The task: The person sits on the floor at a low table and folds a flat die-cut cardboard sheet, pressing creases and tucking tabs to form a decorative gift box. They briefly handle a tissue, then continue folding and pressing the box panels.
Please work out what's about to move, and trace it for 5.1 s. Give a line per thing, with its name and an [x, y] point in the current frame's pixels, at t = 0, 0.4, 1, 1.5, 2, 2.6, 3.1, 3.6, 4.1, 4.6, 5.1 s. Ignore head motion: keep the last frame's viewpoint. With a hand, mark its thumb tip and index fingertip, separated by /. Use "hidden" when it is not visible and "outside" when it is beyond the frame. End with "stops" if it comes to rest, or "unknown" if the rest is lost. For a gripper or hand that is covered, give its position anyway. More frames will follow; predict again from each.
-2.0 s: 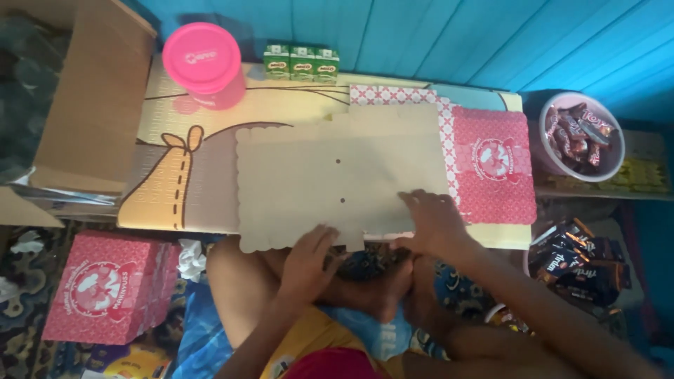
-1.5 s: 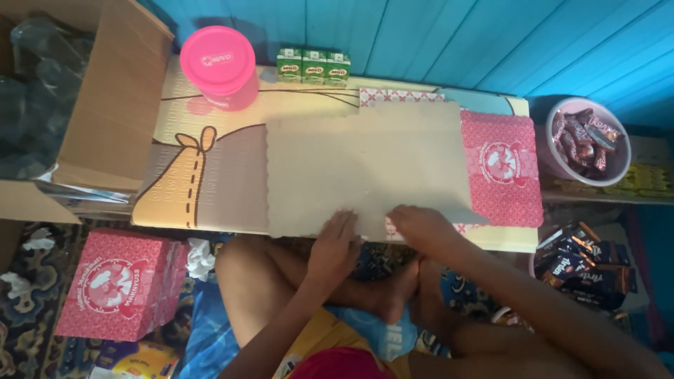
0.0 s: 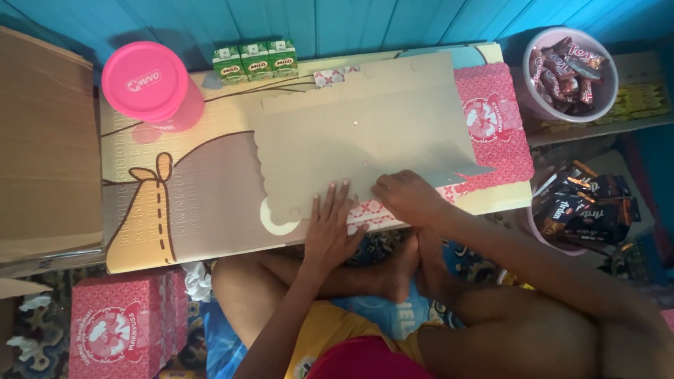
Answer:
right hand: [380, 197]/[380, 191] [377, 191]/[380, 190] [379, 187]/[381, 187] [376, 184]/[375, 185] [366, 185]/[366, 186] [361, 189]/[362, 189] [375, 185]/[372, 177] [383, 181]/[382, 172] [377, 184]/[374, 171] [365, 184]/[367, 176] [364, 185]/[365, 176]

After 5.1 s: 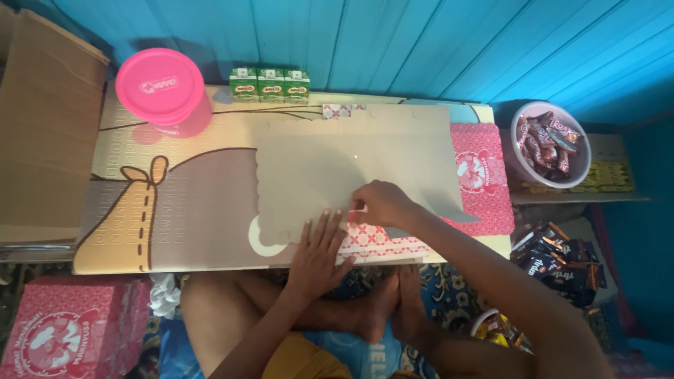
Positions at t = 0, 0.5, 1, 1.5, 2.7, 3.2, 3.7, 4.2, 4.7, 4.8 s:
left hand: [354, 258]/[343, 231] [353, 257]/[343, 231] [353, 255]/[342, 229] [373, 221]/[347, 203] [356, 220]/[351, 211] [359, 219]/[352, 212] [357, 221]/[351, 213] [361, 221]/[349, 214] [356, 221]/[347, 214] [352, 221]/[346, 214]
right hand: [357, 220]/[359, 212] [367, 217]/[364, 206] [377, 216]/[378, 208] [379, 213]/[377, 211] [371, 219]/[375, 207] [372, 218]/[376, 209] [371, 219]/[376, 208] [373, 219]/[377, 209] [376, 217]/[375, 206] [378, 216]/[375, 206]

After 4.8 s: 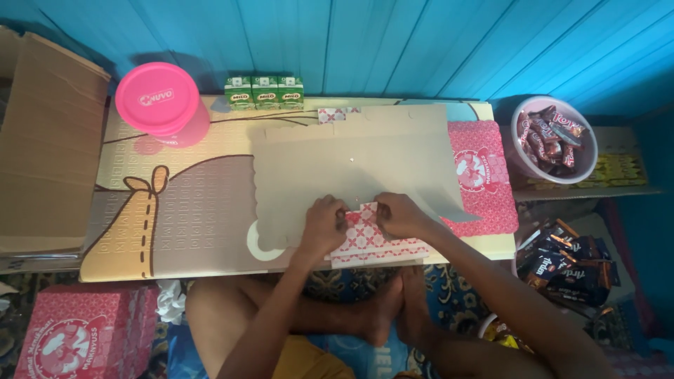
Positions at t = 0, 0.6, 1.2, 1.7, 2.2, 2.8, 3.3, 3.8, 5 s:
left hand: [351, 224]/[345, 217] [354, 226]/[346, 217] [348, 249]/[335, 218] stops
right hand: [378, 218]/[375, 208] [369, 225]/[376, 214] [364, 229]/[361, 217] [356, 219]/[356, 218] [357, 216]/[355, 212] [370, 217]/[370, 205] [374, 216]/[375, 206] [375, 217]/[375, 207] [354, 223]/[355, 213]

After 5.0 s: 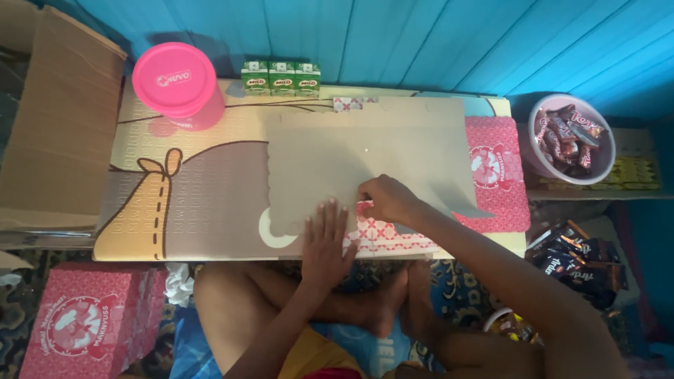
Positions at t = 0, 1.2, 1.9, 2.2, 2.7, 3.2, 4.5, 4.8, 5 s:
left hand: [357, 242]/[345, 208] [356, 241]/[346, 208] [385, 212]/[358, 203] [374, 214]/[356, 204] [375, 214]/[359, 202] [369, 213]/[361, 201] unknown
right hand: [365, 214]/[366, 205] [376, 209]/[375, 193] [386, 207]/[388, 201] [391, 206]/[390, 203] [391, 206]/[390, 201] [384, 207]/[388, 202] [400, 207]/[401, 197] [380, 221]/[369, 205] [361, 246]/[350, 223]

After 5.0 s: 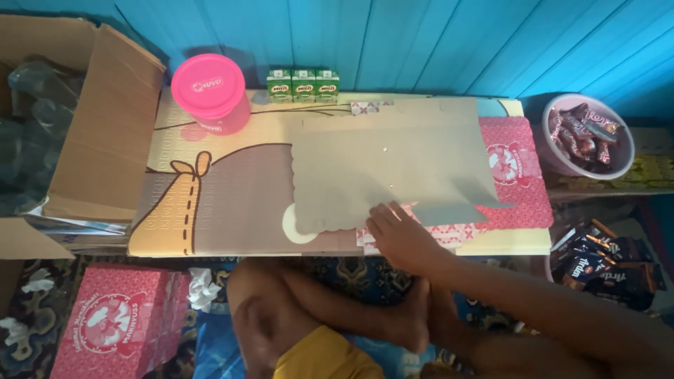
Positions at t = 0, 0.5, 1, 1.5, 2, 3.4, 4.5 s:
die-cut cardboard box sheet: [389, 167] [401, 166] [423, 166] stops
left hand: [274, 323]/[262, 304] [332, 253]/[331, 241] [354, 233]/[355, 222] [353, 231]/[353, 217] stops
right hand: [386, 241]/[374, 219] [395, 227]/[394, 220] [409, 231]/[411, 219] [412, 224]/[414, 216] [408, 221]/[412, 214] [396, 226]/[396, 216] [382, 228]/[384, 219]

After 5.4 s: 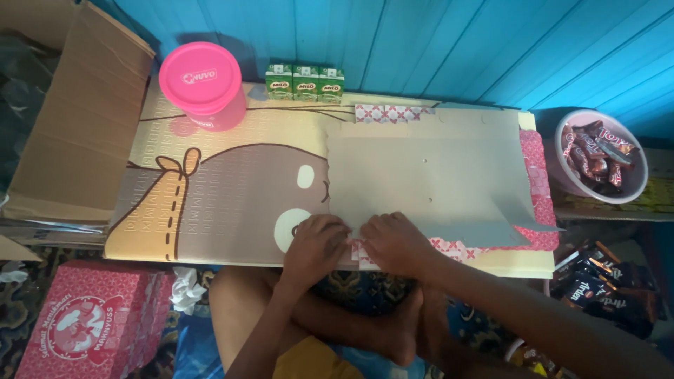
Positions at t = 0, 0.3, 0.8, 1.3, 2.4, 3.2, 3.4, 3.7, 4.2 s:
white tissue: [186, 290] [186, 290] [186, 290] [188, 281] [343, 315] [416, 295] [408, 291] [407, 292] [404, 296]
left hand: [348, 243]/[348, 234] [349, 243]/[348, 233] [246, 276]/[242, 272] [202, 296]/[194, 284] [349, 328]/[306, 295] [396, 364]/[394, 333] [382, 334]/[372, 323] [389, 347]/[372, 274] [380, 330]/[363, 277]
right hand: [363, 245]/[369, 236] [359, 246]/[364, 235] [363, 245]/[361, 235] [364, 245]/[359, 235] [364, 331]/[339, 269] [439, 287]/[416, 264] [431, 279]/[410, 258] [437, 274]/[411, 260] [460, 272]/[433, 271]

